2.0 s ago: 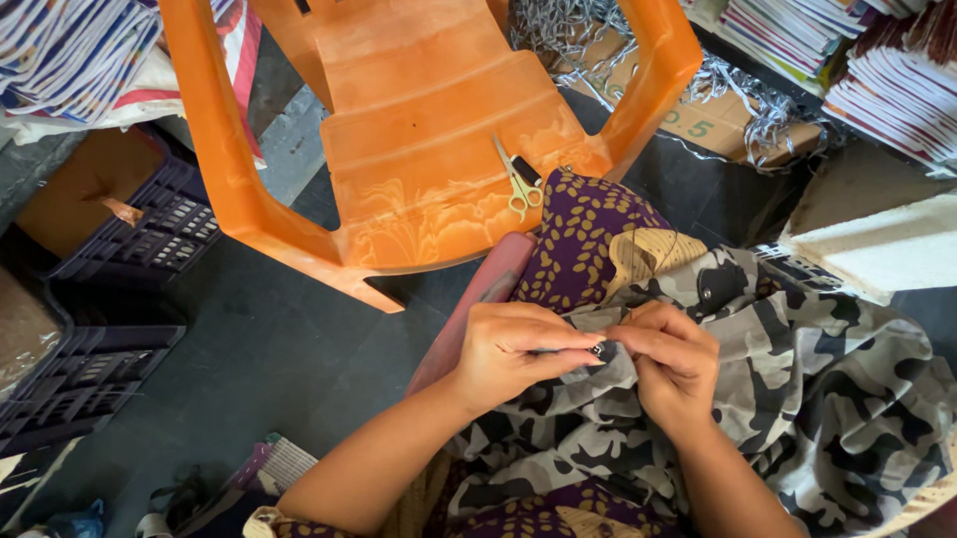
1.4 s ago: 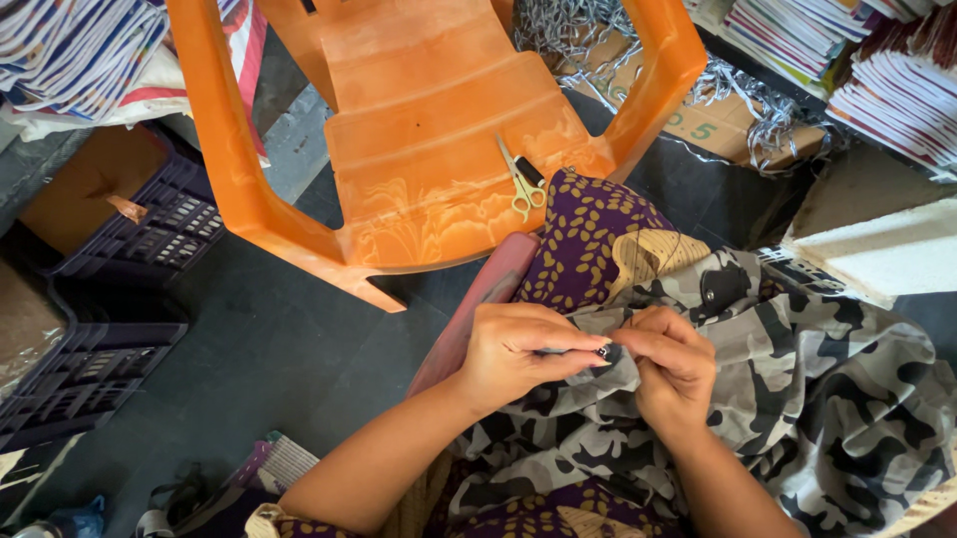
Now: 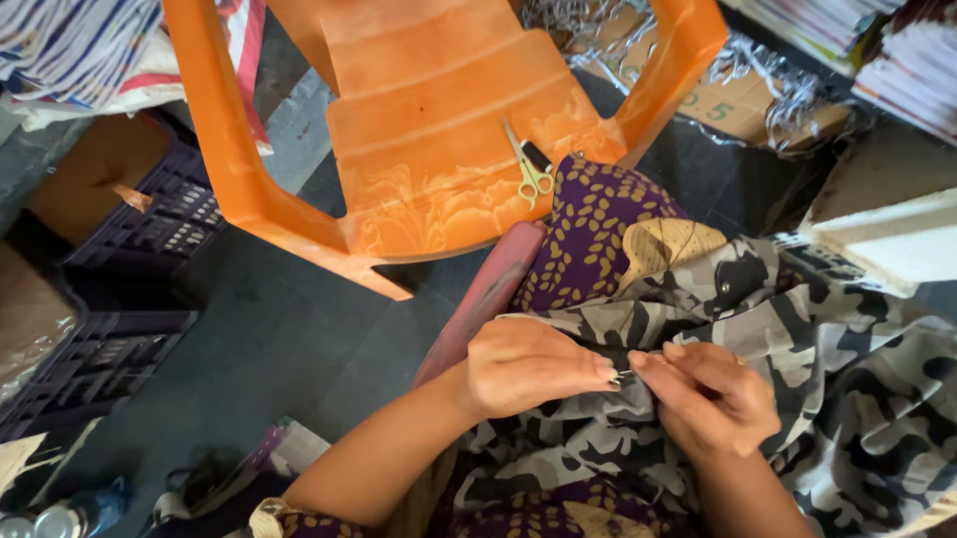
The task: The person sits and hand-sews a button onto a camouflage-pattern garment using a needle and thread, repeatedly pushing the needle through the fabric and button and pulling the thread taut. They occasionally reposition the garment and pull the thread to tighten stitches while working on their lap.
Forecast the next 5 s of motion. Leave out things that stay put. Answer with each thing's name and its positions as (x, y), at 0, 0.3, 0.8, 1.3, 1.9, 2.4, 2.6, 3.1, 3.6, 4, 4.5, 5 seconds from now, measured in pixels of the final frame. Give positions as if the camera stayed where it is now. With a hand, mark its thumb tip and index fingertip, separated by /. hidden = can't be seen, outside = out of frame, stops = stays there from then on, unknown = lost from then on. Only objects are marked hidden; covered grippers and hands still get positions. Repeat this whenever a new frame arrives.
camouflage garment: (733, 381) (704, 344) (698, 322) (716, 336) (734, 371) (738, 373) (755, 376) (810, 386) (810, 363) (816, 358) stops
sewing needle with thread: (625, 374) (624, 400) (634, 410) (627, 379) hidden hidden hidden hidden hidden hidden hidden hidden
left hand: (602, 391)/(603, 374) (592, 398)/(595, 397) (596, 390)/(600, 402) (602, 382)/(618, 375) (606, 379)/(604, 354) (620, 374)/(622, 348) (627, 377)/(631, 351) (713, 318)/(721, 296) (698, 307)/(707, 281) (685, 300)/(691, 278) (688, 299)/(693, 275) (695, 301)/(706, 275)
right hand: (647, 355)/(645, 358) (642, 372)/(652, 382) (662, 368)/(657, 386) (636, 355)/(639, 355) (620, 346)/(615, 343) (631, 361)/(616, 353) (637, 361)/(621, 352) (690, 317)/(687, 307) (680, 313)/(679, 302) (704, 298)/(706, 285) (683, 298)/(705, 280) (696, 309)/(693, 296)

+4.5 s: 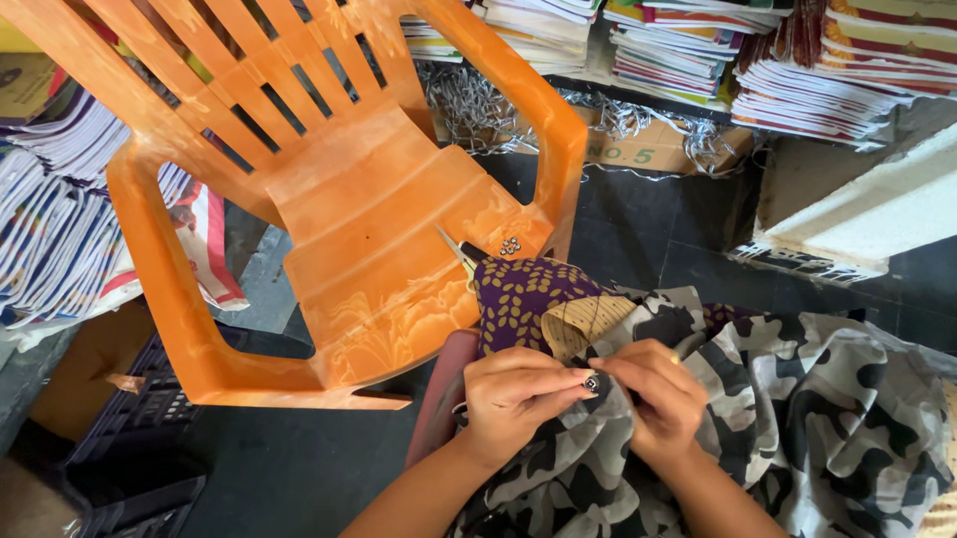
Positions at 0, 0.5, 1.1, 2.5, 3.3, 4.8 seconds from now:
camouflage garment: (721, 426) (720, 420) (716, 419) (721, 420) (714, 418) (708, 403)
right hand: (594, 382)/(604, 364) (619, 383)/(608, 374) (608, 387)/(602, 376) (613, 382)/(604, 377) (602, 392)/(613, 377) (639, 467)/(656, 466)

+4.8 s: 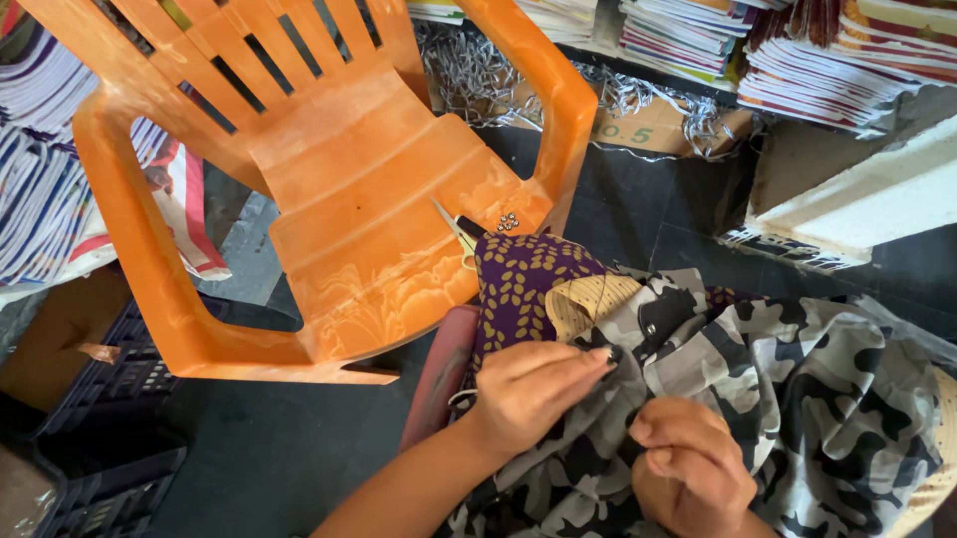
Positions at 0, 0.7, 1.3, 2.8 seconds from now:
left hand: (602, 369)/(600, 350) (610, 379)/(604, 350) (598, 379)/(606, 351) (565, 382)/(586, 382)
right hand: (644, 454)/(661, 453) (681, 510)/(683, 493) (629, 416)/(617, 412) (602, 409)/(600, 401)

